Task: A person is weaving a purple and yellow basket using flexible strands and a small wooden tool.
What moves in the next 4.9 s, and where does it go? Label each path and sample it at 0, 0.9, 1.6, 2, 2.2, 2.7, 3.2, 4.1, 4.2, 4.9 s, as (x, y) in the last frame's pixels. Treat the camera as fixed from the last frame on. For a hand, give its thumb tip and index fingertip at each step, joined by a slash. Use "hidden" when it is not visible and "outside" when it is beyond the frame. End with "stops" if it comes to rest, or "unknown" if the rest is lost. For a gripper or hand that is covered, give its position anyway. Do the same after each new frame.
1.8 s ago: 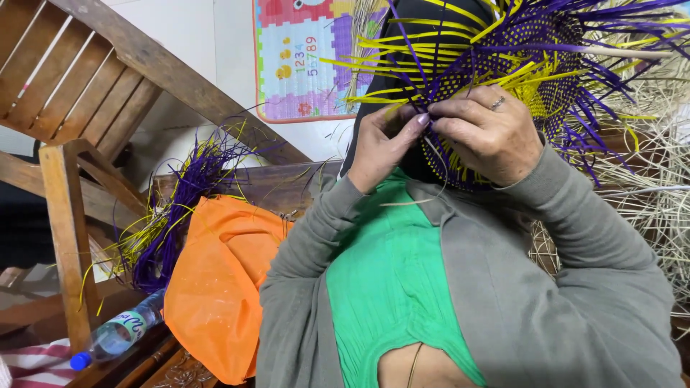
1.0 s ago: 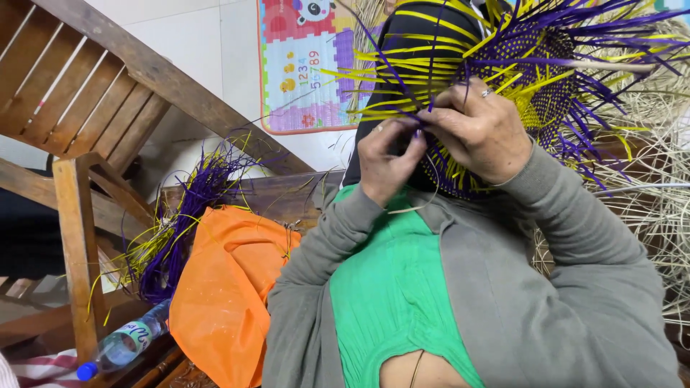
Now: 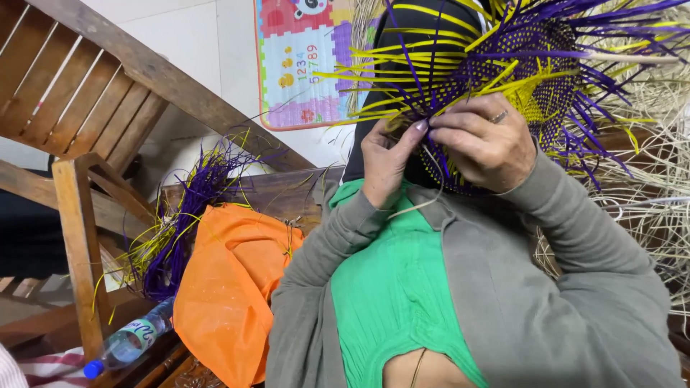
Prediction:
purple and yellow woven basket: (509, 92) (506, 93) (513, 96) (514, 101) (516, 102) (520, 105) (511, 101) (508, 101) stops
left hand: (424, 123)/(414, 117) (416, 123)/(412, 129) (424, 132)/(424, 133) (431, 145)/(426, 147) (429, 150)/(421, 157) (426, 146)/(424, 152) (432, 139)/(432, 140) (419, 146)/(416, 153) (417, 148)/(411, 150) (424, 145)/(425, 146)
right hand: (443, 133)/(432, 140) (412, 162)/(399, 158) (446, 160)/(450, 161) (441, 159)/(440, 146) (429, 141)/(425, 125) (436, 127)/(424, 132) (434, 157)/(430, 157) (431, 155)/(430, 153) (431, 154)/(430, 152) (439, 158)/(433, 154)

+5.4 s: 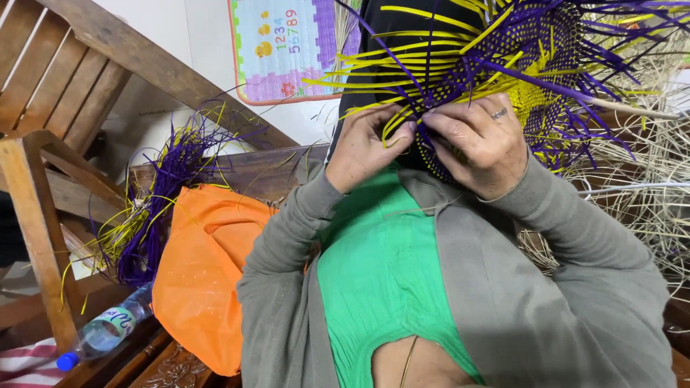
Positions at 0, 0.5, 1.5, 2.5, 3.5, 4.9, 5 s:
left hand: (412, 125)/(412, 126) (409, 125)/(404, 130) (410, 122)/(417, 111) (405, 119)/(398, 129) (409, 113)/(409, 110) stops
right hand: (431, 131)/(424, 117) (419, 125)/(423, 122) (430, 127)/(419, 122) (412, 107)/(417, 101) (426, 102)/(421, 101) (418, 118)/(410, 105) (426, 123)/(413, 106)

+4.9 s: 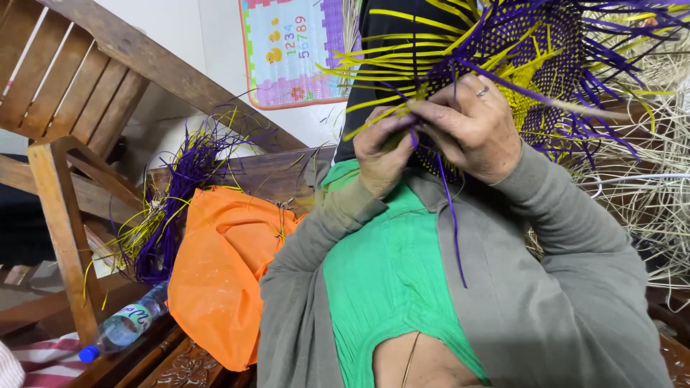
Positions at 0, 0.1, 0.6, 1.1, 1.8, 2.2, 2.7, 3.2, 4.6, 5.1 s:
left hand: (420, 128)/(414, 118) (420, 124)/(414, 115) (415, 114)/(407, 111) (408, 120)/(413, 118) (410, 122)/(412, 118) (413, 118)/(414, 114) (408, 120)/(406, 118) (406, 125)/(410, 122) (414, 116)/(417, 112) (406, 116)/(410, 116)
right hand: (419, 119)/(411, 106) (427, 124)/(414, 107) (406, 152)/(400, 147) (421, 148)/(419, 139) (416, 99)/(405, 104) (422, 128)/(416, 134) (423, 134)/(413, 131) (428, 135)/(416, 126) (419, 125)/(416, 113) (419, 103)/(428, 102)

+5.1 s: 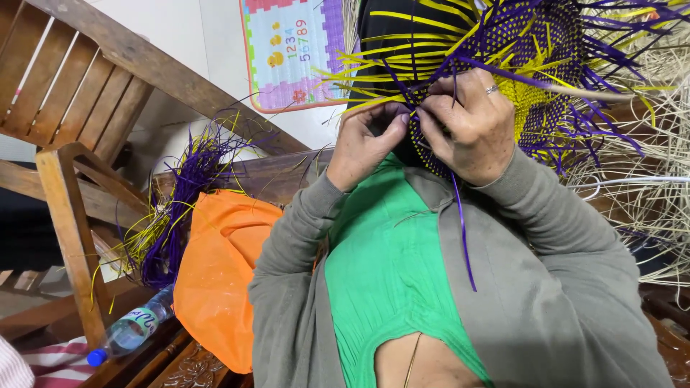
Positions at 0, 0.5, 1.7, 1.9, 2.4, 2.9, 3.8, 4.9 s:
purple and yellow woven basket: (507, 75) (497, 72) (505, 73) (504, 73) (508, 75) (507, 72) (502, 74) (494, 71)
right hand: (419, 104)/(428, 103) (449, 100)/(462, 98) (411, 95)/(427, 95) (417, 103)/(417, 104) (428, 116)/(422, 120) (422, 100)/(419, 97) (445, 183)/(439, 172) (423, 140)/(428, 131)

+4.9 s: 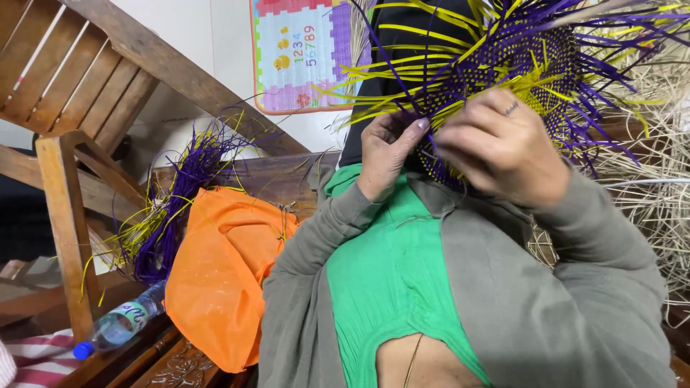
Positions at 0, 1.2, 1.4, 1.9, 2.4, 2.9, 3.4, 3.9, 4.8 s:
left hand: (425, 123)/(422, 115) (415, 124)/(414, 120) (414, 120)/(415, 118) (413, 128)/(411, 129) (418, 121)/(417, 120) (413, 121)/(410, 120) (405, 118)/(410, 125) (414, 124)/(415, 124) (413, 116)/(415, 118)
right hand: (432, 146)/(438, 137) (424, 137)/(426, 139) (423, 138)/(424, 141) (412, 115)/(410, 107) (423, 121)/(421, 128) (422, 137)/(418, 132) (428, 132)/(420, 123) (428, 133)/(419, 126) (428, 127)/(423, 115)

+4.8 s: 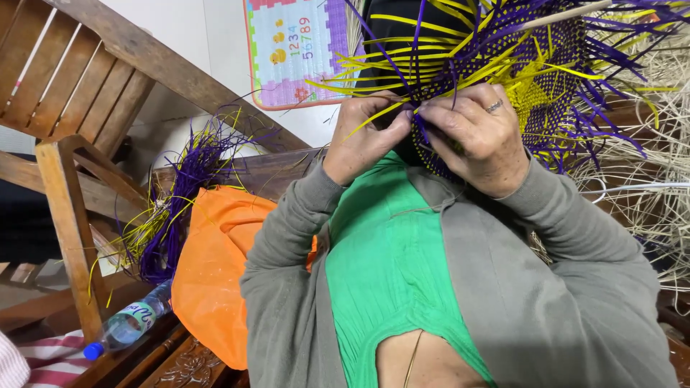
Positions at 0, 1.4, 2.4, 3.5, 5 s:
right hand: (425, 123)/(419, 110) (426, 91)/(414, 97) (423, 116)/(421, 114) (432, 101)/(418, 104) (393, 159)/(387, 162)

